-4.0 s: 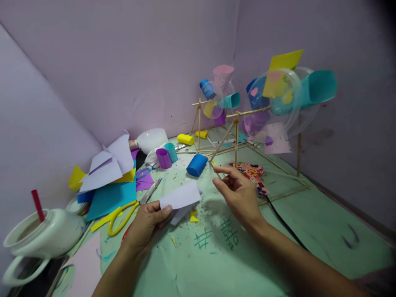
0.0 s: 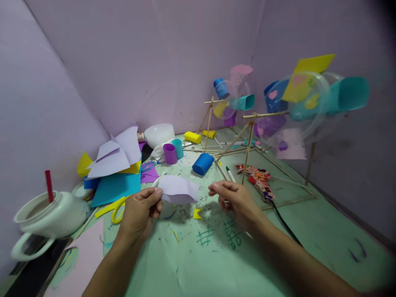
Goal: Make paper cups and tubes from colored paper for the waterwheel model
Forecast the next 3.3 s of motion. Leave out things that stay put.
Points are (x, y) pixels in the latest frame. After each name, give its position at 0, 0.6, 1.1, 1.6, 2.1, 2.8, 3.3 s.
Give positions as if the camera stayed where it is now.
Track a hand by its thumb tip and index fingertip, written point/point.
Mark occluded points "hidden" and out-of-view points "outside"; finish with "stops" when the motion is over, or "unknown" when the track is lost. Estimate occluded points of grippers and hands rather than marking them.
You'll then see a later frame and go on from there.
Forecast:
lavender paper tube: (178, 190) (187, 189) (187, 186) (188, 188) (183, 190) (190, 191) (189, 194)
left hand: (167, 190)/(163, 196) (175, 192)/(173, 199) (183, 204)/(178, 202) (167, 190)/(171, 189) (179, 200)/(174, 206) (187, 207)/(184, 201) (183, 207)/(182, 209)
right hand: (212, 185)/(210, 192) (203, 199)/(205, 200) (205, 196)/(207, 200) (205, 195)/(208, 200) (202, 199)/(202, 188) (200, 203)/(199, 193) (202, 206)/(200, 197)

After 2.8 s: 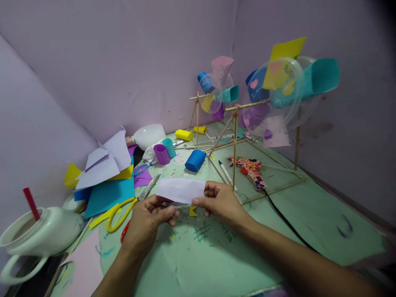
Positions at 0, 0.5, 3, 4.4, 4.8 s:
lavender paper tube: (181, 191) (181, 194) (175, 187) (179, 194) (158, 186)
left hand: (179, 208)/(176, 202) (175, 208)/(175, 210) (167, 199)/(162, 197) (168, 199)/(169, 207) (150, 203)/(146, 198)
right hand: (192, 202)/(191, 191) (194, 204)/(192, 195) (198, 188)/(196, 187) (192, 198)/(191, 192) (211, 177)/(217, 193)

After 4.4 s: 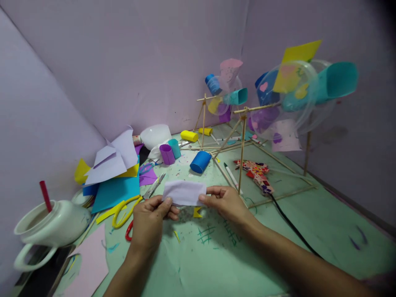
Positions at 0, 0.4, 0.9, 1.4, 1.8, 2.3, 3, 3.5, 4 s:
lavender paper tube: (184, 194) (164, 185) (156, 193) (174, 188) (183, 190) (185, 194) (181, 200) (184, 197) (211, 251)
left hand: (174, 198)/(175, 206) (156, 201)/(153, 196) (159, 196)/(152, 198) (165, 197)/(160, 194) (177, 197)/(173, 201) (173, 200)/(176, 210) (187, 205)/(191, 210) (160, 202)/(159, 224) (186, 260)/(198, 229)
right hand: (198, 199)/(197, 193) (217, 178)/(223, 195) (219, 177)/(228, 198) (209, 187)/(203, 186) (200, 196)/(204, 185) (197, 201)/(194, 200) (186, 214)/(185, 212) (191, 202)/(195, 203) (196, 246)/(200, 256)

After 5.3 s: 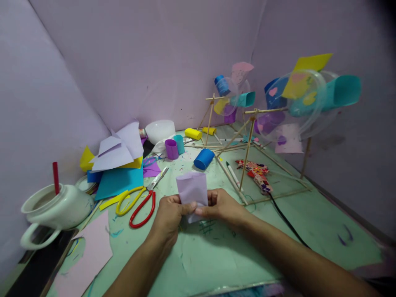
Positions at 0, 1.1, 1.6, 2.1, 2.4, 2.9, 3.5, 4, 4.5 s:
lavender paper tube: (192, 194) (191, 210) (195, 212) (210, 182) (202, 199) (188, 189) (200, 217) (203, 225) (199, 220)
left hand: (199, 204)/(196, 200) (202, 207)/(196, 203) (201, 202)/(196, 207) (182, 185)/(183, 193) (191, 190)/(193, 208) (188, 199)/(181, 204) (195, 203)/(192, 201) (196, 206)/(190, 215) (196, 195)/(191, 200)
right hand: (197, 214)/(191, 207) (195, 229)/(195, 224) (195, 222)/(199, 221) (208, 191)/(206, 192) (209, 191)/(201, 190) (223, 168)/(216, 162) (206, 209)/(207, 206) (204, 211)/(209, 207) (206, 191)/(206, 201)

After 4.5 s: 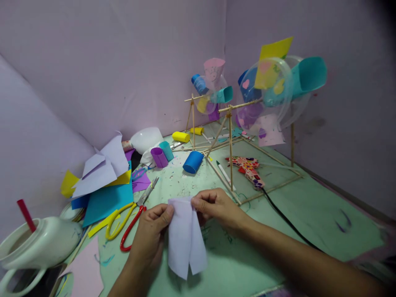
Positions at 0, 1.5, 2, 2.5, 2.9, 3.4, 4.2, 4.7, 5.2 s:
lavender paper tube: (186, 237) (171, 242) (173, 241) (180, 250) (183, 252) (177, 250) (177, 248) stops
floral hot glue gun: (248, 167) (247, 164) (289, 205) (235, 227) (225, 215) (221, 210) (224, 206) (221, 211) (220, 215)
left hand: (180, 208)/(178, 214) (177, 211)/(176, 211) (176, 210)/(179, 213) (181, 214)/(185, 213) (181, 216)/(187, 213) (180, 216)/(184, 212) stops
right hand: (188, 204)/(193, 213) (243, 172)/(256, 175) (284, 226)/(287, 231) (246, 255)/(239, 254) (233, 239)/(224, 233) (233, 232)/(227, 224) (237, 231)/(227, 219) (234, 235)/(227, 225) (234, 240)/(228, 233)

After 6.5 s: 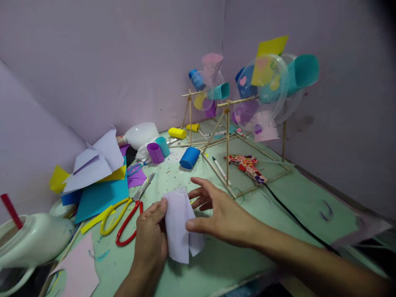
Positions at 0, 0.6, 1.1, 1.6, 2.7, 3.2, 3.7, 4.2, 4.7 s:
lavender paper tube: (181, 226) (187, 222) (185, 224) (184, 225) (170, 209) (169, 211) (168, 211) (170, 214) (183, 215)
left hand: (172, 199)/(174, 199) (180, 203)/(181, 204) (179, 204)/(181, 207) (177, 204)/(176, 208) (170, 199)/(169, 199) (169, 198)/(169, 201) (162, 195)/(161, 195) (165, 195)/(165, 197) (170, 200)/(172, 202)
right hand: (185, 229)/(191, 179) (181, 211)/(182, 187) (177, 208)/(185, 205) (177, 207)/(182, 202) (177, 203)/(182, 215) (174, 217)/(179, 215) (183, 185)/(182, 203) (180, 202)/(184, 217) (181, 201)/(188, 202)

